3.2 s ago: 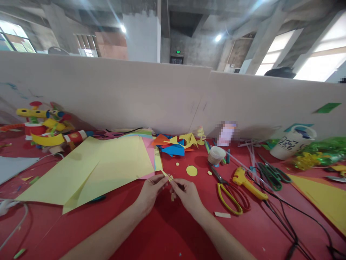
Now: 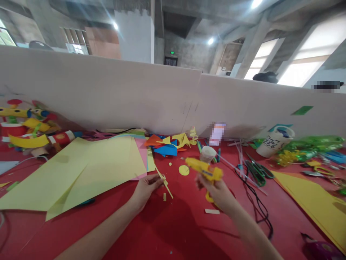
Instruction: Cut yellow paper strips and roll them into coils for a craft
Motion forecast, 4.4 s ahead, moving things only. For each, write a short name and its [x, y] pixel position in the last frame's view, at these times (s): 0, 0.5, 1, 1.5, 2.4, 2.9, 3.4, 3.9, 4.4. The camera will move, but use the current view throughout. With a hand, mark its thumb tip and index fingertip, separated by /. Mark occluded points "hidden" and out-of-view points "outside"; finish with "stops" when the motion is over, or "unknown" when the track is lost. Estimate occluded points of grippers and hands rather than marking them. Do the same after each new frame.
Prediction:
yellow hot glue gun: [205, 170] [187, 188] [186, 187] [186, 187] [186, 190] [186, 191] [187, 190] [186, 189] [192, 185]
right hand: [200, 175]/[197, 179] [182, 194]/[178, 192] [181, 194]/[176, 190] [181, 194]/[176, 191] [182, 197]/[177, 193] [182, 199]/[176, 194] [182, 199]/[176, 192] [181, 196]/[174, 188] [187, 193]/[180, 185]

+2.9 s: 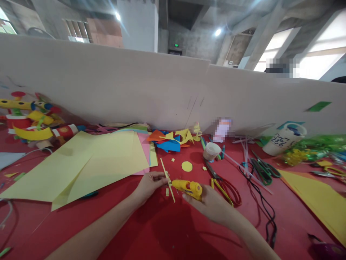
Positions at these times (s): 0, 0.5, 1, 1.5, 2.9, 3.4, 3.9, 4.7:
yellow hot glue gun: [189, 187] [190, 186] [189, 185] [196, 182] [190, 186] [215, 168] [233, 173] [231, 170]
right hand: [185, 195]/[179, 190] [185, 195]/[178, 188] [184, 193]/[177, 184] [190, 189]/[183, 181] [185, 193]/[178, 185] [208, 174]/[201, 168] [235, 179]/[233, 170] [227, 171]/[222, 165]

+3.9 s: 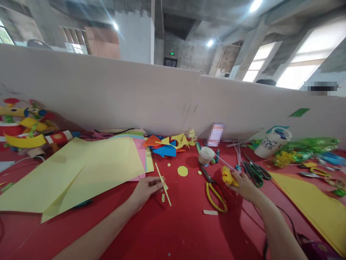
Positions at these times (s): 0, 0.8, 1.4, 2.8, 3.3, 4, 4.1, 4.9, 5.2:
thin yellow paper strip: [163, 184] [163, 183] [164, 182] [164, 185] [166, 191] stops
left hand: [166, 184]/[166, 182] [166, 184]/[166, 181] [167, 185]/[167, 183] [166, 187]/[166, 188] [167, 190]/[170, 191] [168, 191]/[169, 196] [168, 192]/[169, 197] [166, 188]/[168, 190] [167, 189]/[168, 190]
right hand: [230, 183]/[228, 174] [221, 175]/[217, 169] [167, 192]/[169, 190] [173, 198]/[164, 192] [172, 187]/[169, 194] [169, 195]/[165, 202] [168, 196]/[165, 202] [170, 190]/[164, 200] [168, 195]/[164, 201]

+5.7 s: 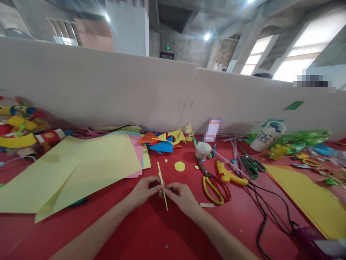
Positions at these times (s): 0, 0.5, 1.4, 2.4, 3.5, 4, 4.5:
thin yellow paper strip: [163, 186] [163, 187] [162, 185] [162, 184] [161, 180] stops
yellow hot glue gun: [224, 173] [224, 173] [224, 173] [224, 173] hidden [212, 164] [183, 183]
left hand: [165, 187]/[165, 189] [163, 181]/[164, 187] [155, 171]/[158, 173] [161, 177]/[161, 180] [163, 179]/[162, 184] [162, 178]/[163, 182] [164, 179]/[166, 182]

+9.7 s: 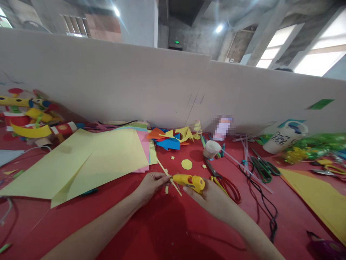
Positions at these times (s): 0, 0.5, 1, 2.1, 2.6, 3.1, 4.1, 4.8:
yellow hot glue gun: [192, 181] [194, 183] [197, 180] [194, 181] [222, 167] [225, 160] [212, 165] [207, 161]
right hand: [186, 187]/[183, 187] [187, 188]/[182, 187] [192, 187]/[187, 185] [188, 188]/[183, 185] [215, 172]/[216, 179] [223, 161]/[219, 164] [215, 171]/[209, 180] [216, 192]/[209, 181]

